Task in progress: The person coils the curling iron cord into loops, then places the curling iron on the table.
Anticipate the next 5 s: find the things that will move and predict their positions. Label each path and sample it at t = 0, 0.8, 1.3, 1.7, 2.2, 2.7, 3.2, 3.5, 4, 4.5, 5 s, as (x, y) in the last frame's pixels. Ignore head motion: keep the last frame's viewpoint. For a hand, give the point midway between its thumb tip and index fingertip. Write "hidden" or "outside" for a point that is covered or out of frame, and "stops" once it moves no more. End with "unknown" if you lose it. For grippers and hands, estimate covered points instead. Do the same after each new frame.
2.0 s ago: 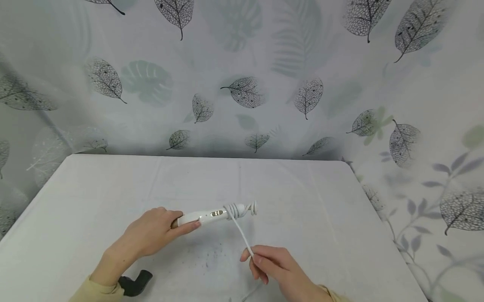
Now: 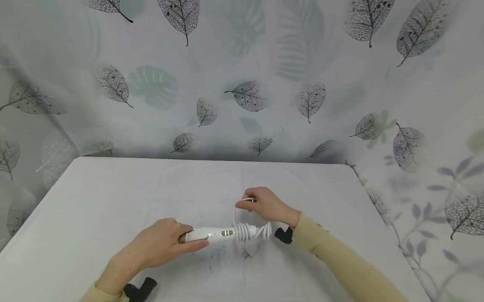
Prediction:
white curling iron with cord: (219, 234) (222, 239) (217, 230) (216, 227) (214, 223) (214, 225) (215, 226) (216, 229) (217, 234) (220, 237) (221, 235)
left hand: (194, 247) (200, 250) (199, 242) (196, 240) (193, 237) (192, 237) (193, 240) (194, 242) (195, 246) (196, 250) (198, 248)
right hand: (243, 208) (246, 208) (247, 224) (246, 243) (247, 260) (242, 272) (239, 259) (239, 241) (237, 220) (244, 201) (237, 201)

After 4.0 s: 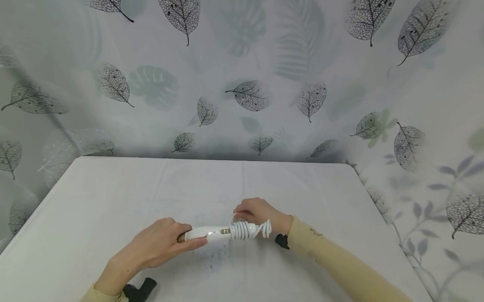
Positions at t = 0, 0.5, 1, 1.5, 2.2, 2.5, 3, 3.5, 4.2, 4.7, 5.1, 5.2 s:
white curling iron with cord: (218, 233) (221, 237) (222, 234) (218, 227) (214, 222) (213, 220) (216, 224) (217, 229) (224, 242) (226, 242) (225, 238) (225, 237)
left hand: (196, 245) (197, 249) (199, 247) (199, 240) (192, 236) (191, 235) (195, 238) (197, 241) (201, 253) (202, 253) stops
right hand: (238, 220) (244, 201) (238, 201) (238, 231) (248, 258) (247, 264) (242, 274) (240, 245) (239, 220) (239, 215) (240, 221) (240, 224)

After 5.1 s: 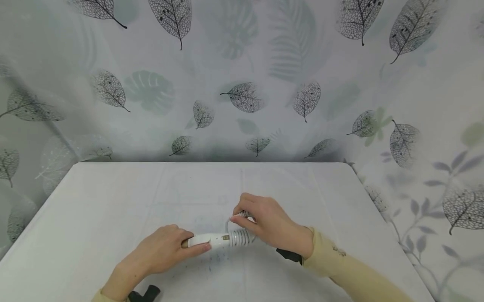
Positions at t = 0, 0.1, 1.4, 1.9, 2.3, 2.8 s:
right hand: (235, 223) (235, 225) (233, 258) (242, 249) (246, 236) (245, 231)

